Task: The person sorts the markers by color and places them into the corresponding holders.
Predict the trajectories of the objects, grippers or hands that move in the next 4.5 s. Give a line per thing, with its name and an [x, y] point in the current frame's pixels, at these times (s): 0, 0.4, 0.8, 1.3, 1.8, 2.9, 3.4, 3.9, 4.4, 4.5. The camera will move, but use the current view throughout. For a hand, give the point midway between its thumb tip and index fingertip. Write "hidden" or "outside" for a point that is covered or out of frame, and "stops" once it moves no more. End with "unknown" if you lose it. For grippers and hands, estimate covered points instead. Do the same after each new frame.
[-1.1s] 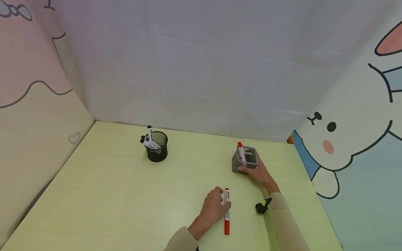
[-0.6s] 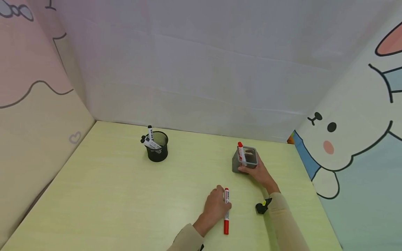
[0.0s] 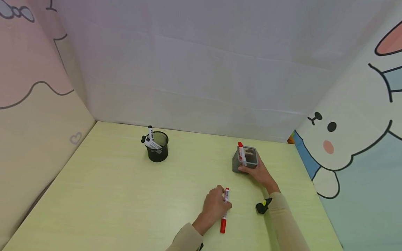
white marker with red cap: [225, 211] [225, 210] [226, 207] [230, 203] [232, 197] [236, 171] [238, 161] [241, 151] [243, 146] [244, 147]
left hand: [227, 200] [228, 199] [228, 195] [229, 192] [230, 186] [234, 161] [235, 152] [238, 143] [241, 141] [242, 141]

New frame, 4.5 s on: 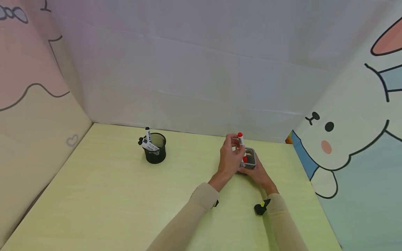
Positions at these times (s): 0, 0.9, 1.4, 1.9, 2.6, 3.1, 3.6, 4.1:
left hand: [240, 142] [244, 146] [245, 148] [244, 152] [240, 152] [237, 152] [232, 153] unknown

